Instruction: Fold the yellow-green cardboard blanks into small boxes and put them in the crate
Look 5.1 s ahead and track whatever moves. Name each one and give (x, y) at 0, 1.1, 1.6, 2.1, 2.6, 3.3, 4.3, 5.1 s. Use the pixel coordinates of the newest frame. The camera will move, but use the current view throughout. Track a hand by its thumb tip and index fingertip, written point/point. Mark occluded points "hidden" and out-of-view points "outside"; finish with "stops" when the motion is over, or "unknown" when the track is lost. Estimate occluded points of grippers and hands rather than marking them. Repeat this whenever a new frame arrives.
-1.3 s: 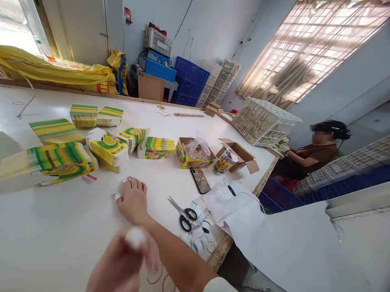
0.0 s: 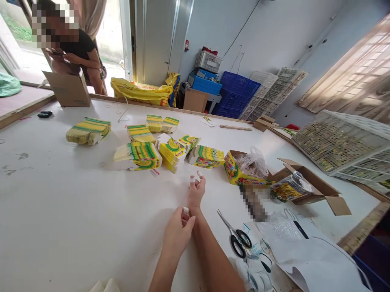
yellow-green cardboard box blank: hidden hidden (106, 291) (169, 197) (169, 197) (169, 201) (164, 205) (165, 205)
left hand: (191, 216)/(191, 218) (201, 246)/(196, 234) (198, 243)/(197, 233) unknown
right hand: (193, 175)/(196, 172) outside unknown

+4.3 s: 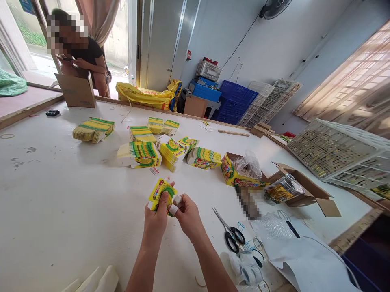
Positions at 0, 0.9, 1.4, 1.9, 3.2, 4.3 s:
yellow-green cardboard box blank: (163, 196) (164, 197) (189, 180) (204, 188) (158, 204) (171, 204)
left hand: (169, 187)/(170, 181) (170, 187)/(171, 183) (173, 191)/(162, 179) (178, 193)/(172, 181) (155, 191)/(162, 188) (167, 189)/(168, 188)
right hand: (164, 205)/(176, 206) (163, 207)/(174, 208) (188, 190)/(192, 192) (204, 184)/(204, 190) (157, 221)/(167, 224) (178, 199)/(172, 204)

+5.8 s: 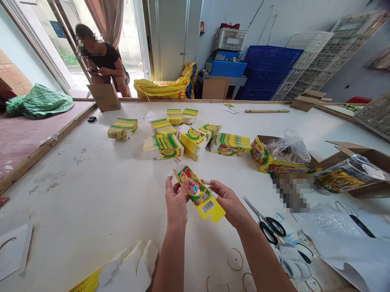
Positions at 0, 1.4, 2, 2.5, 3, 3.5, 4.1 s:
left hand: (190, 176)/(174, 171) (191, 177)/(177, 171) (188, 177)/(176, 177) (176, 175)/(174, 182) (178, 175)/(180, 178) (182, 176)/(184, 180) (182, 175)/(183, 177)
right hand: (203, 192)/(197, 182) (202, 198)/(199, 185) (204, 191)/(200, 184) (203, 193)/(200, 184) (204, 194)/(201, 184) (209, 188)/(204, 182) (210, 187)/(205, 183)

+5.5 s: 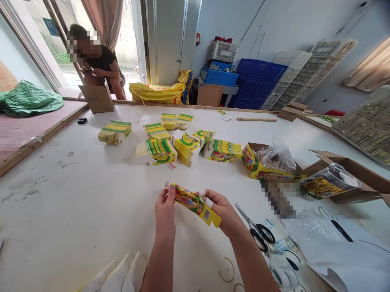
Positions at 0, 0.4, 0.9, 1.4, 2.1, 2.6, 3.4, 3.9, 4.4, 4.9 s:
left hand: (177, 182)/(176, 189) (176, 185)/(172, 190) (180, 183)/(174, 191) (181, 184)/(174, 190) (178, 185)/(174, 190) (180, 186)/(176, 191) (175, 187)/(174, 193) (184, 187)/(175, 193) (188, 185)/(178, 190) (187, 185)/(179, 191)
right hand: (199, 199)/(195, 198) (197, 199)/(194, 201) (195, 202)/(195, 199) (195, 202)/(194, 200) (194, 204)/(192, 199) (193, 205)/(194, 199) (188, 206)/(188, 200) (196, 206)/(193, 201) (200, 198)/(199, 198) (199, 200)/(198, 200)

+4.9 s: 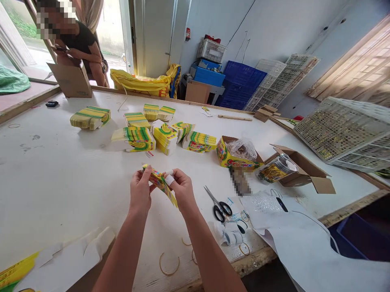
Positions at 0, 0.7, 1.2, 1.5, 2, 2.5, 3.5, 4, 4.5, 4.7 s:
yellow-green cardboard box blank: (162, 183) (160, 186) (156, 228) (127, 265) (144, 253) (140, 234) (80, 268) (107, 265) (129, 272) (137, 274)
left hand: (155, 164)/(149, 171) (153, 168)/(148, 175) (142, 199)/(145, 197) (120, 231)/(132, 222) (148, 223)/(138, 211) (157, 224)/(135, 206) (72, 253)/(92, 223) (113, 253)/(125, 227) unknown
right hand: (163, 175)/(165, 177) (172, 166)/(166, 175) (166, 176)/(166, 180) (163, 180)/(164, 184) (159, 179)/(156, 182) (147, 213)/(142, 198) (127, 273)/(116, 275) unknown

